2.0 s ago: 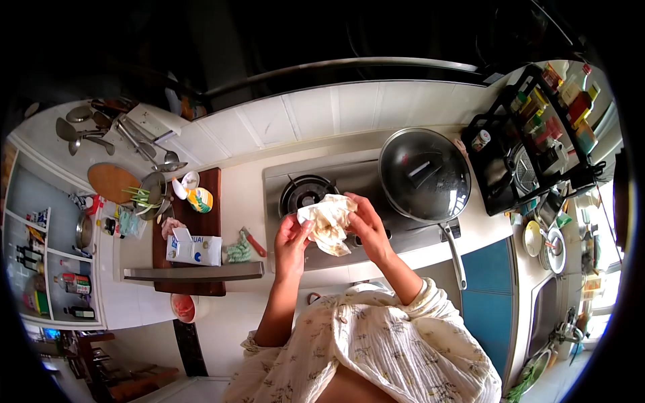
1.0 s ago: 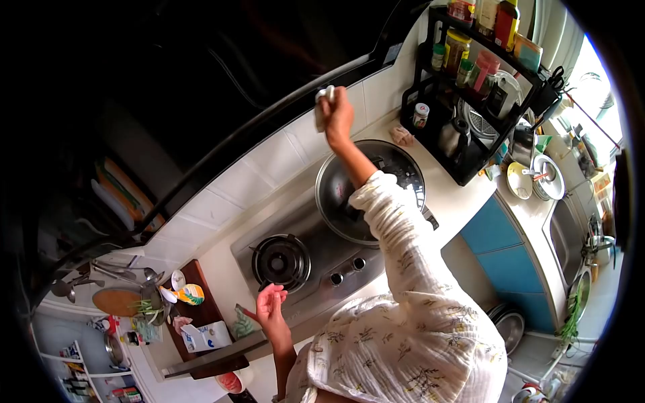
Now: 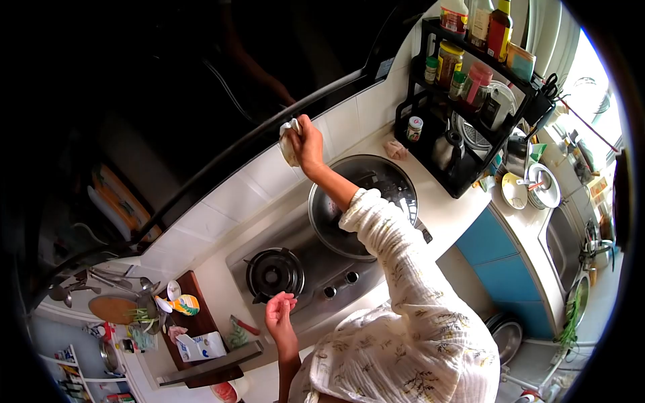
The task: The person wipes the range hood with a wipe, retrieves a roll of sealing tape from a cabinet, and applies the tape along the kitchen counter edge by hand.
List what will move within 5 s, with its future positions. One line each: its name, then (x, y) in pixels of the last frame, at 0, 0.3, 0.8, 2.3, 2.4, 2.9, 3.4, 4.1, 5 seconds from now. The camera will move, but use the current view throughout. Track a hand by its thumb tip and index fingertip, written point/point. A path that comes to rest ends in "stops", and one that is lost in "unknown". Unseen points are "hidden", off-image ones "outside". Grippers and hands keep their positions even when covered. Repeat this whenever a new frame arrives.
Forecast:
stained white wipe: (288, 141) (359, 93) (367, 91) (316, 113) (267, 151) (236, 168) (229, 165) (144, 239) (140, 253)
left hand: (285, 301)/(283, 294) (277, 313)/(276, 306) (283, 300)/(283, 293) (256, 314)/(255, 308) (253, 315)/(253, 309) (225, 331)/(224, 326) (213, 338)/(214, 334) (207, 346)/(207, 341) (206, 346)/(206, 341)
right hand: (290, 127)/(298, 128) (363, 82)/(362, 86) (372, 80)/(371, 81) (323, 101)/(323, 107) (273, 139)/(275, 143) (241, 160)/(243, 159) (232, 157)/(233, 158) (148, 235)/(149, 236) (139, 247)/(139, 246)

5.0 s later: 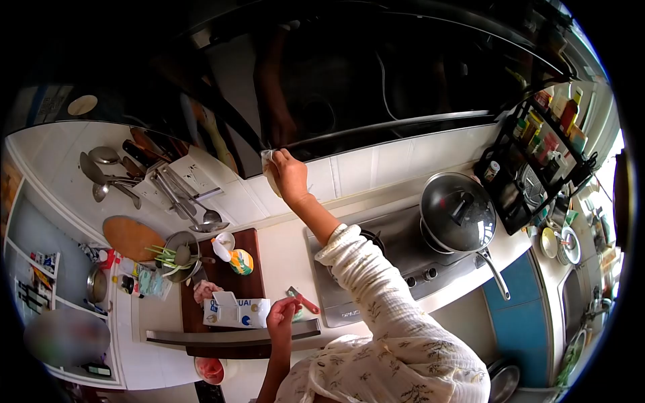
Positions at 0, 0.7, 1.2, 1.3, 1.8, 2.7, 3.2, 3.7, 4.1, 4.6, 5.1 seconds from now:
stained white wipe: (269, 169) (315, 157) (358, 148) (398, 138) (377, 142) (474, 125) (496, 123) (416, 134) (456, 128) (380, 139) (345, 155)
left hand: (292, 305)/(293, 299) (279, 323)/(280, 318) (305, 313)/(305, 308) (316, 310)/(316, 305) (355, 288)/(355, 283) (411, 261)/(410, 258) (408, 261)/(408, 258) (382, 267)/(383, 263) (350, 287)/(351, 284) (333, 292)/(334, 287) (304, 300)/(306, 296)
right hand: (270, 163)/(274, 161) (333, 142)/(324, 149) (359, 138)/(361, 140) (400, 130)/(399, 130) (385, 132)/(384, 134) (477, 120)/(477, 120) (497, 121)/(501, 121) (417, 138)/(423, 135) (460, 124)/(462, 123) (395, 139)/(394, 135) (350, 154)/(352, 149)

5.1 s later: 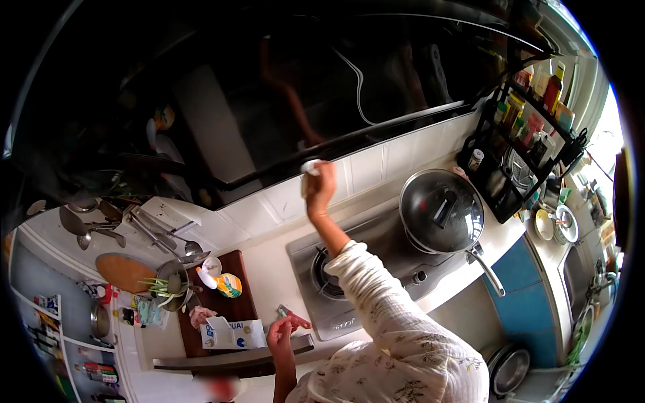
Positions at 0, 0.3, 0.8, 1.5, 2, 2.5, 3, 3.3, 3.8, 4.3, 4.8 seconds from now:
stained white wipe: (308, 174) (356, 161) (231, 204) (221, 218) (196, 222) (178, 219) (186, 206) (232, 209) (314, 177) (271, 197) (234, 215)
left hand: (287, 323)/(289, 319) (283, 329)/(284, 324) (258, 342)/(259, 338) (252, 351)/(252, 348) (238, 357)/(238, 353) (231, 350)/(232, 347) (233, 345)/(236, 341) (238, 342)/(240, 338) (255, 339)/(257, 336) (245, 340)/(246, 336) (237, 344)/(240, 341)
right hand: (313, 172)/(314, 167) (355, 156)/(357, 152) (239, 206)/(235, 199) (226, 210)/(225, 206) (202, 215)/(191, 211) (186, 212)/(175, 208) (195, 204)/(184, 196) (242, 205)/(234, 201) (315, 170)/(319, 169) (280, 189)/(282, 192) (237, 202)/(239, 198)

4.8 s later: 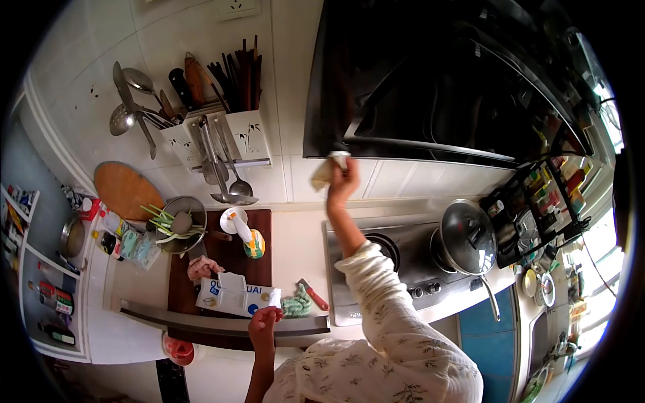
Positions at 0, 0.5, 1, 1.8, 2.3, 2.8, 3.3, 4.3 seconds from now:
stained white wipe: (326, 170) (322, 181) (316, 237) (355, 248) (366, 240) (356, 254) (350, 179) (412, 168)
left hand: (272, 312)/(275, 308) (277, 312)/(280, 309) (330, 246)/(314, 226) (347, 250)/(335, 236) (347, 257)/(333, 242) (355, 252)/(348, 244) (317, 278)/(313, 270) (383, 294)/(383, 289)
right hand: (336, 159)/(341, 156) (329, 180)/(328, 171) (328, 254)/(319, 239) (369, 237)/(364, 243) (384, 233)/(377, 239) (358, 269)/(362, 239) (352, 180)/(351, 175) (412, 162)/(412, 162)

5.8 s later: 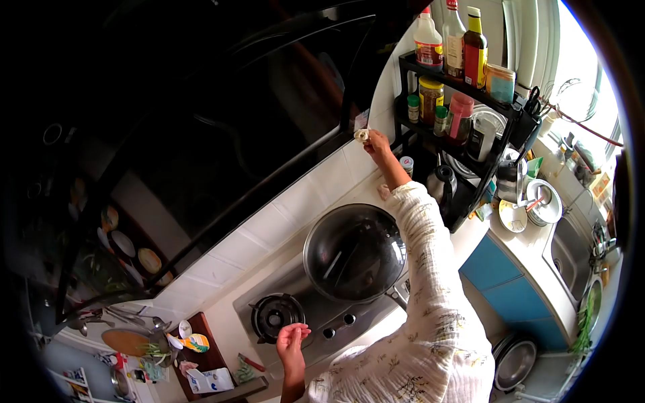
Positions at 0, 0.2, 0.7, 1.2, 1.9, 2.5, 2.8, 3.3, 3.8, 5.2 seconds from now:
stained white wipe: (362, 136) (348, 149) (348, 146) (357, 136) (333, 156) (338, 156) (312, 174) (220, 248) (168, 365) outside
left hand: (298, 328)/(299, 325) (303, 323)/(305, 320) (303, 320)/(305, 318) (306, 325)/(307, 323) (307, 326)/(309, 324) (293, 330)/(295, 327) (289, 336)/(291, 333) (246, 381)/(247, 379) outside outside
right hand: (363, 130)/(360, 134) (353, 142)/(351, 143) (349, 145)/(353, 143) (359, 134)/(360, 135) (333, 159)/(335, 156) (341, 154)/(339, 146) (310, 167)/(307, 158) (210, 251)/(205, 251) (155, 381)/(150, 378) outside

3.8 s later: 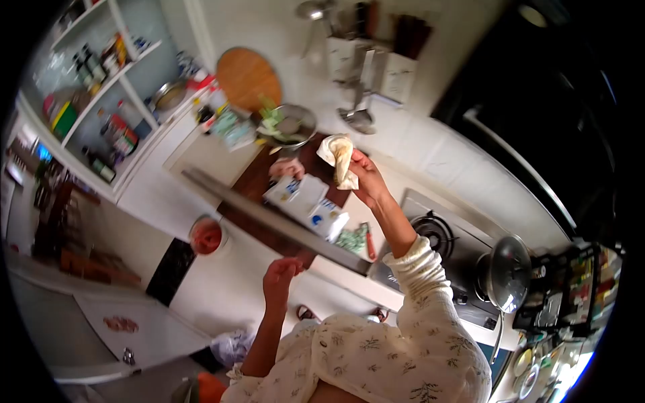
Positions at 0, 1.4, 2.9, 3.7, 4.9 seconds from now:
stained white wipe: (338, 159) (221, 214) (184, 164) stops
blue cabinet door with metal frame: hidden hidden hidden (205, 204) (187, 204)
left hand: (293, 265)/(295, 260) (209, 208)/(209, 204) (201, 199)/(204, 199) (214, 202)/(215, 202) (190, 221)/(192, 221)
right hand: (345, 162)/(338, 151) (217, 212)/(214, 199) (205, 233)/(206, 229) (199, 254)/(199, 248) (223, 218)/(224, 216)

